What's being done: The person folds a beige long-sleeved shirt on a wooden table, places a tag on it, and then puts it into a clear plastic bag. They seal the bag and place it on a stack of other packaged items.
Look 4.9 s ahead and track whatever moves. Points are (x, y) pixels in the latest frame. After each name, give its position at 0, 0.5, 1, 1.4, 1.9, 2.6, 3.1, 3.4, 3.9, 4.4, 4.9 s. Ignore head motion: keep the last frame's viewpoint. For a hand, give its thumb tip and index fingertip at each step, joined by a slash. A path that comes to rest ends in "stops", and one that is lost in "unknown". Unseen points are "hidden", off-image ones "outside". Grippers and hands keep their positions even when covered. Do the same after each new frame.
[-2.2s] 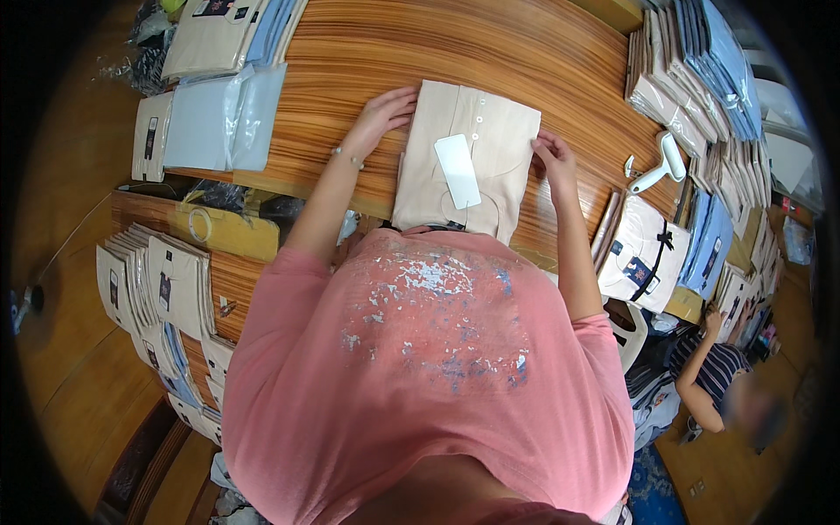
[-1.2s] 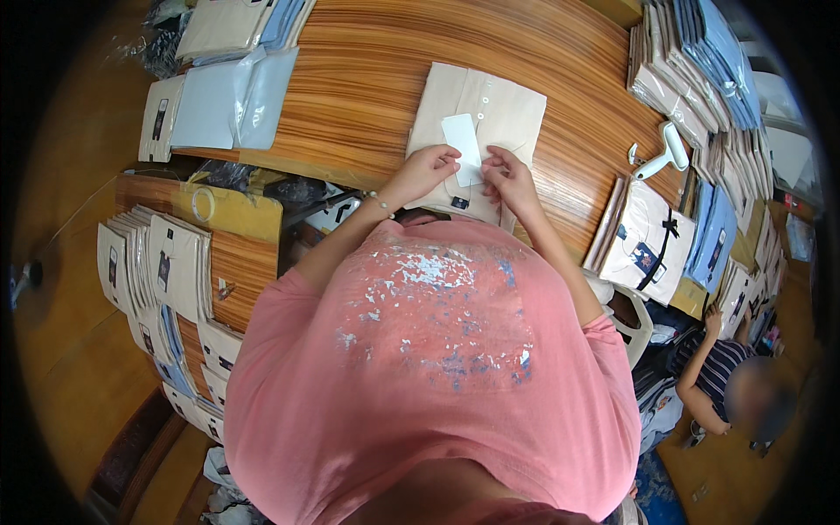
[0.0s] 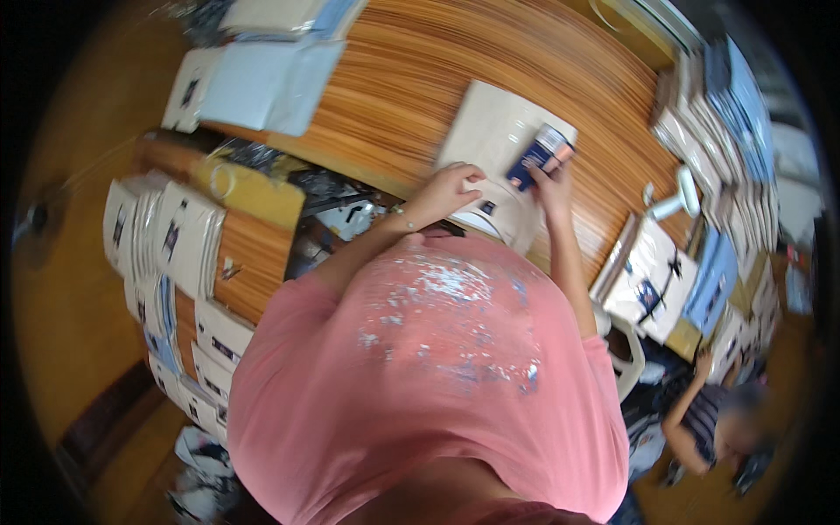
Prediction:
navy and white hang tag: (539, 157) (534, 163) (527, 167) stops
left hand: (478, 189)/(478, 177) (279, 76)/(270, 75) (284, 82)/(268, 76) (310, 90)/(277, 78) unknown
right hand: (530, 165)/(543, 147) (549, 162)/(573, 141) (524, 148)/(532, 130) (476, 130)/(474, 108) (301, 471)/(223, 447) (308, 506)/(284, 520) (340, 113)/(334, 112) (358, 140)/(339, 128) stops

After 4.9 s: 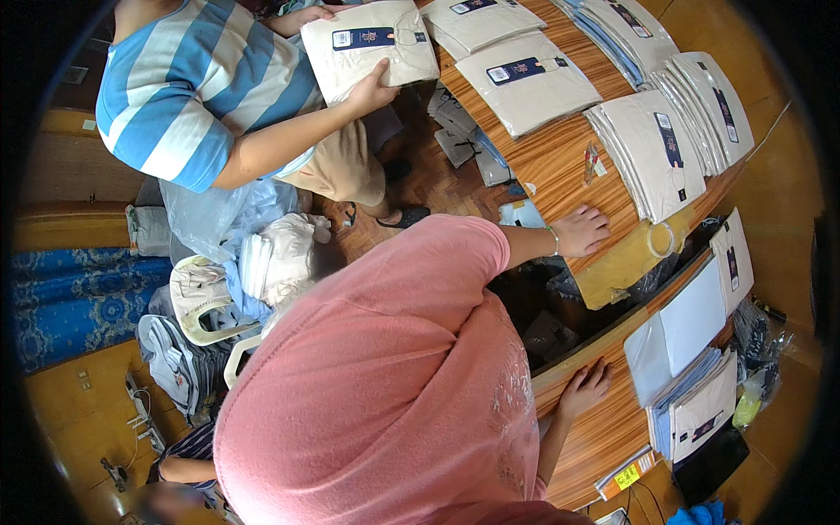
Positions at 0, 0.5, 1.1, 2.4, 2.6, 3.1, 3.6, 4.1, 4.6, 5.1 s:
left hand: (596, 246)/(604, 237) (595, 247)/(605, 237) (594, 241)/(603, 232) (595, 236)/(605, 228) (596, 237)/(608, 224) (592, 233)/(610, 218) (601, 211)/(610, 199) (644, 374)/(659, 378) (415, 469)/(415, 475) (410, 423)/(400, 453)
right hand: (588, 369)/(605, 360) (587, 369)/(604, 361) (587, 367)/(604, 359) (588, 366)/(605, 358) (589, 368)/(614, 366) (591, 372)/(611, 370) (581, 372)/(596, 373) (399, 481)/(403, 487) (401, 414)/(402, 418) (337, 306)/(336, 305)

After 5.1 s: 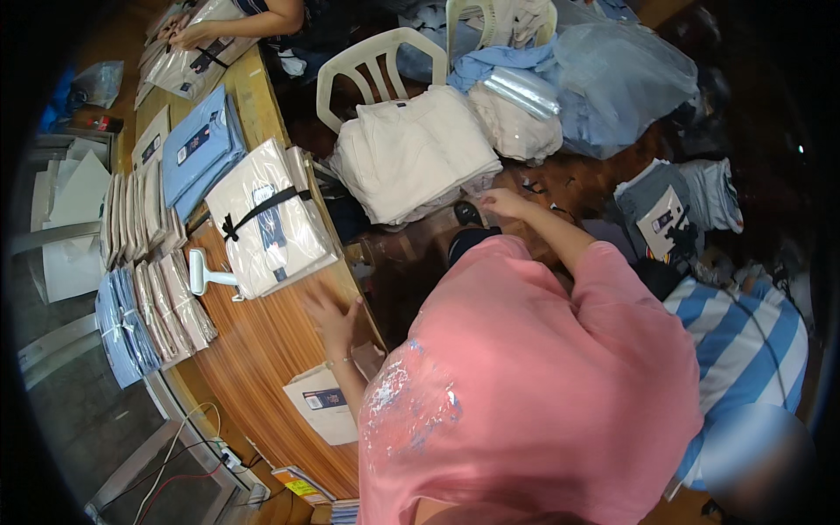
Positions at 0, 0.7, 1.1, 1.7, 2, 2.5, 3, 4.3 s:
bundle of clear plastic bags: (522, 94) (522, 94) (522, 94) (504, 95) (501, 95) (504, 98) (502, 101) (554, 144)
left hand: (359, 300)/(312, 285) (350, 340)/(297, 340) (345, 361)/(295, 362) (355, 338)/(303, 344) (357, 333)/(307, 338) (354, 333)/(303, 329) (353, 334)/(303, 332) (357, 322)/(305, 312)
right hand: (484, 207)/(482, 202) (561, 121)/(563, 123) (539, 115)/(541, 119) (520, 121)/(519, 122) (513, 120)/(518, 120) (517, 122)/(520, 122) (519, 123)/(522, 121) (576, 164)/(575, 164)

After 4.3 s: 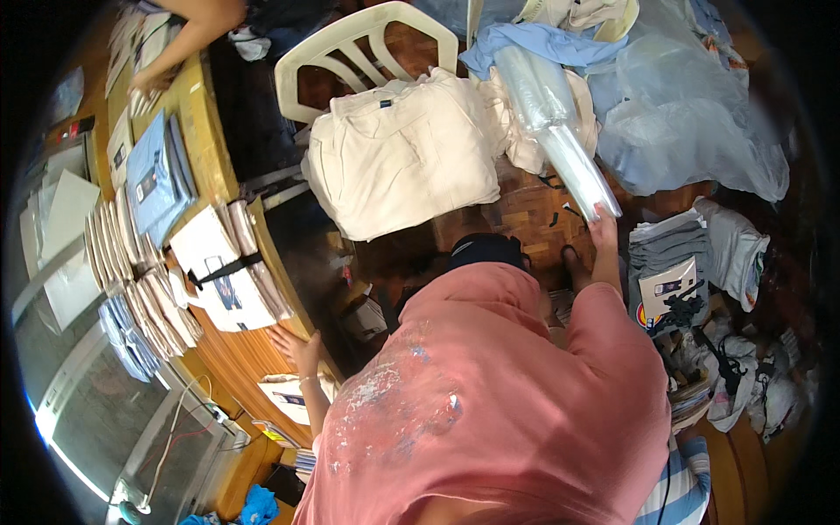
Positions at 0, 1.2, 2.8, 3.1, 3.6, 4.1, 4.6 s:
bundle of clear plastic bags: (579, 172) (258, 364) (299, 227) (312, 230) (311, 243) (284, 405) (346, 445)
single clear plastic bag: hidden (236, 324) (556, 147) (548, 148) (523, 138) (250, 335) (276, 456)
left hand: (319, 334)/(273, 324) (258, 385)/(251, 369) (293, 234)/(296, 218) (310, 235)/(314, 222) (290, 267)/(296, 236) (289, 432)/(276, 413) (349, 458)/(340, 451)
right hand: (597, 202)/(598, 197) (305, 245)/(296, 241) (578, 179)/(580, 175) (561, 182)/(563, 177) (557, 148)/(553, 141) (308, 238)/(292, 237) (275, 373)/(271, 371)

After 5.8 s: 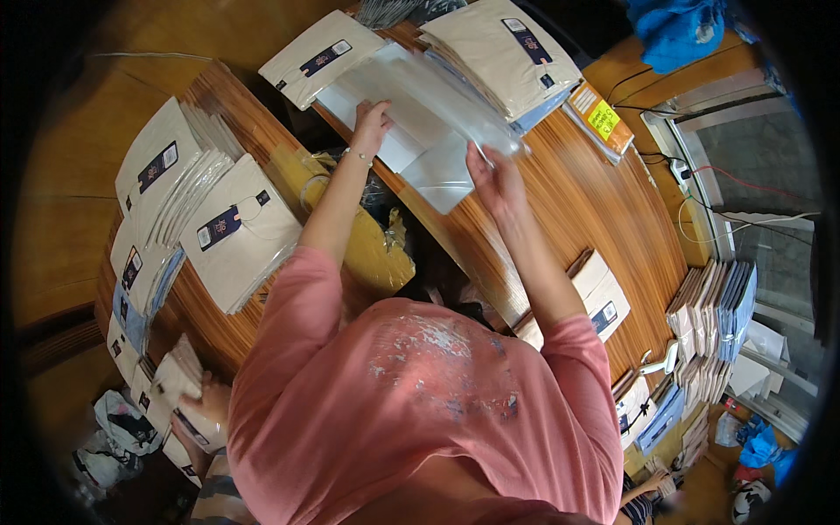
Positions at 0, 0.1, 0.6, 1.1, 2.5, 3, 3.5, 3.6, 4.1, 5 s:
bundle of clear plastic bags: (423, 108) (416, 105) (407, 115) stops
single clear plastic bag: (459, 112) (422, 105) (422, 105) (424, 109) (679, 286) (690, 376) (708, 375) (706, 377) (712, 358) (682, 313)
left hand: (387, 101)/(380, 102) (389, 106)/(376, 101) (426, 111)/(426, 90) (457, 131)/(458, 110) (602, 201)/(596, 184) (651, 261)/(649, 254) (647, 277)/(660, 266) (651, 266)/(656, 263) (677, 272)/(674, 260) (616, 239)/(613, 240)
right hand: (486, 147)/(486, 140) (472, 127)/(473, 124) (469, 127)/(476, 121) (474, 120)/(477, 123) (677, 276)/(672, 273) (684, 330)/(682, 331) (675, 311)/(668, 290) (677, 308)/(674, 289) (663, 280)/(683, 267) (641, 301)/(637, 297)

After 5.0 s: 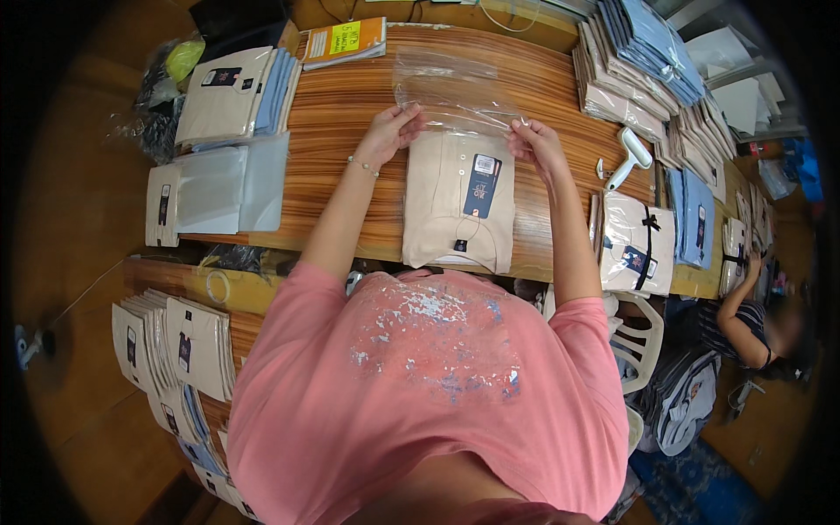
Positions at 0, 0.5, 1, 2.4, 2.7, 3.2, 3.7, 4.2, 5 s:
folded beige shirt: (459, 201) (459, 201) (459, 201) (459, 201) (459, 201) (467, 137) (454, 107) (469, 126) (469, 130)
navy and white hang tag: (482, 185) (482, 185) (482, 185) (482, 185) (482, 197) (488, 123) hidden hidden hidden
single clear plastic bag: (454, 94) (456, 90) (461, 100) (457, 200) (458, 206) (466, 145) (453, 111) (465, 139) (465, 141)
left hand: (415, 107)/(420, 109) (414, 129)/(409, 125) (417, 149)/(416, 146) (400, 254)/(398, 260) (408, 262)/(401, 268) (441, 201)/(438, 155) (443, 130)/(439, 121) (455, 207)/(462, 203) (453, 220)/(452, 190)
right hand: (514, 126)/(510, 127) (500, 135)/(503, 138) (507, 157)/(511, 159) (501, 260)/(504, 267) (497, 274)/(501, 280) (497, 195)/(495, 190) (495, 177)/(501, 162) (482, 187)/(484, 169) (468, 197)/(459, 168)

